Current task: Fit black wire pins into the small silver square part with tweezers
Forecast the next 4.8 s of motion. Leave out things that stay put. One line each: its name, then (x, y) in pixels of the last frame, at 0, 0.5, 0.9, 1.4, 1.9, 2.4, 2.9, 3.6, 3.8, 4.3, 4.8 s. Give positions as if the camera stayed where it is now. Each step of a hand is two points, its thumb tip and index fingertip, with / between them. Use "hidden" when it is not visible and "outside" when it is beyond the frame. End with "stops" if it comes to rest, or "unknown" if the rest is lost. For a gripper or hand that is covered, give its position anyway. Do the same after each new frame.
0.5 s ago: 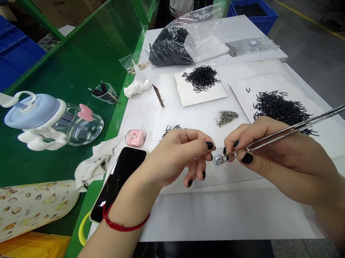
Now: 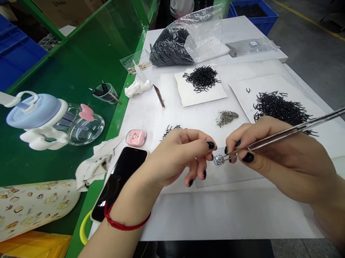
long metal tweezers: (285, 133) (284, 134) (284, 136) (286, 147) (285, 141) (282, 130) (282, 129) (280, 131) (279, 131) (279, 133) (284, 131)
left hand: (214, 153)/(215, 154) (214, 152)/(214, 154) (214, 152)/(215, 155) (215, 149)/(220, 155) (216, 148)/(219, 153) (216, 145)/(215, 153) (215, 144)/(216, 152) (217, 145)/(216, 152) (216, 145)/(214, 152) (219, 146)/(215, 153) (218, 147)/(216, 152)
right hand: (240, 157)/(243, 157) (239, 157)/(241, 158) (240, 157)/(245, 156) (241, 152)/(250, 154) (243, 149)/(253, 149) (239, 151)/(241, 153) (238, 152)/(241, 153) (238, 157)/(241, 155) (237, 157)/(239, 155) (243, 167)/(234, 141) (248, 154)/(252, 150)

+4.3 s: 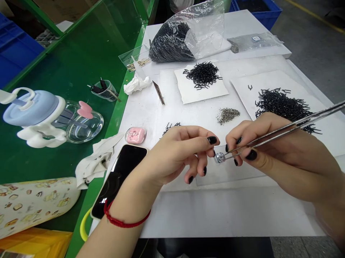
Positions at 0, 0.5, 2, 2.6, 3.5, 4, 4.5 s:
long metal tweezers: (285, 129) (290, 128) (182, 96) stops
black forked wire pin: hidden hidden hidden hidden (161, 131) (194, 111) (211, 125)
left hand: (220, 144)/(216, 151) (219, 144)/(216, 150) (169, 139)/(164, 129) (167, 146)/(164, 139) (168, 131)/(162, 125) (195, 105)/(190, 116) (280, 167)/(250, 160)
right hand: (246, 165)/(236, 138) (250, 151)/(255, 148) (247, 112)/(233, 114) (251, 131)/(238, 135) (254, 122)/(242, 133) (262, 125)/(252, 137) unknown

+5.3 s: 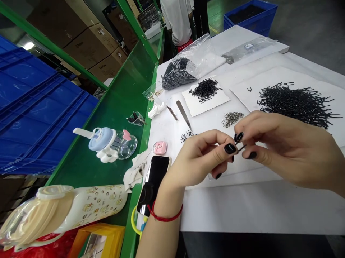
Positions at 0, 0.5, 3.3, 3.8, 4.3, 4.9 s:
small silver square part: (224, 155) (224, 155) (224, 155) (224, 155) (238, 153) (234, 149)
black forked wire pin: (240, 148) (243, 137) hidden (260, 120) (244, 139) (237, 142)
left hand: (240, 147)/(234, 155) (215, 134)/(196, 151) unknown
right hand: (247, 150)/(244, 146) (250, 135)/(249, 137) (297, 166)/(281, 141) (266, 128)/(277, 132) (248, 139)/(242, 133) (239, 143)/(237, 144)

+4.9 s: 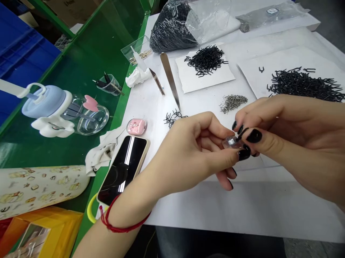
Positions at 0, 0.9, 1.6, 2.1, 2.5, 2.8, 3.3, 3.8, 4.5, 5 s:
small silver square part: (232, 143) (230, 144) (229, 145) (228, 146) (226, 145) (228, 145) (250, 156) (244, 156) (236, 156) (236, 156)
black forked wire pin: (242, 133) (241, 133) (242, 138) (240, 137) (240, 137) (239, 137) (259, 130) (257, 141) (249, 140) (249, 142)
left hand: (244, 158)/(231, 148) (243, 157)/(226, 146) (240, 159)/(227, 150) (239, 159)/(224, 152) (238, 158)/(223, 153) (237, 159)/(225, 149) (249, 161)/(247, 159) (235, 158)/(250, 148) (232, 152)/(243, 151) (234, 153)/(253, 157)
right hand: (245, 136)/(242, 137) (245, 136)/(242, 135) (251, 142)/(253, 141) (241, 143)/(241, 143) unknown

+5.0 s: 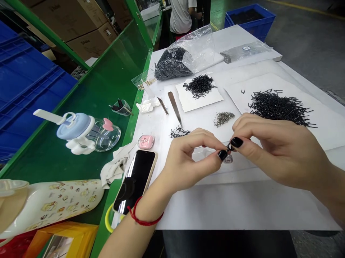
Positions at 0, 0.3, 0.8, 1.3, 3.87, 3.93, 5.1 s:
long metal tweezers: (175, 109) (175, 109) (175, 109) (175, 109) (172, 111) (173, 111) (211, 109)
right hand: (234, 145)/(239, 156) (235, 150)/(240, 160) (234, 145)/(238, 154) (236, 147)/(238, 155) (170, 119)/(173, 122) (170, 117)/(173, 120) (201, 125)/(206, 124)

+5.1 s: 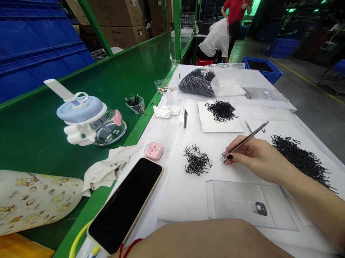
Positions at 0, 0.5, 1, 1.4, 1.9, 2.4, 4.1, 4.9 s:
long metal tweezers: (245, 140) (246, 140) (267, 138) (344, 196) outside outside (317, 172) (308, 172)
small silver square part: (260, 209) (260, 209) (260, 209) (260, 209) (259, 204) (258, 204) (254, 200) (254, 200)
right hand: (226, 153)/(228, 152) (227, 151)/(228, 152) (239, 151)/(239, 150) (293, 200)/(301, 201) (286, 201)/(299, 205) (290, 203)/(300, 203) (267, 170)/(266, 169) (267, 176)/(264, 177)

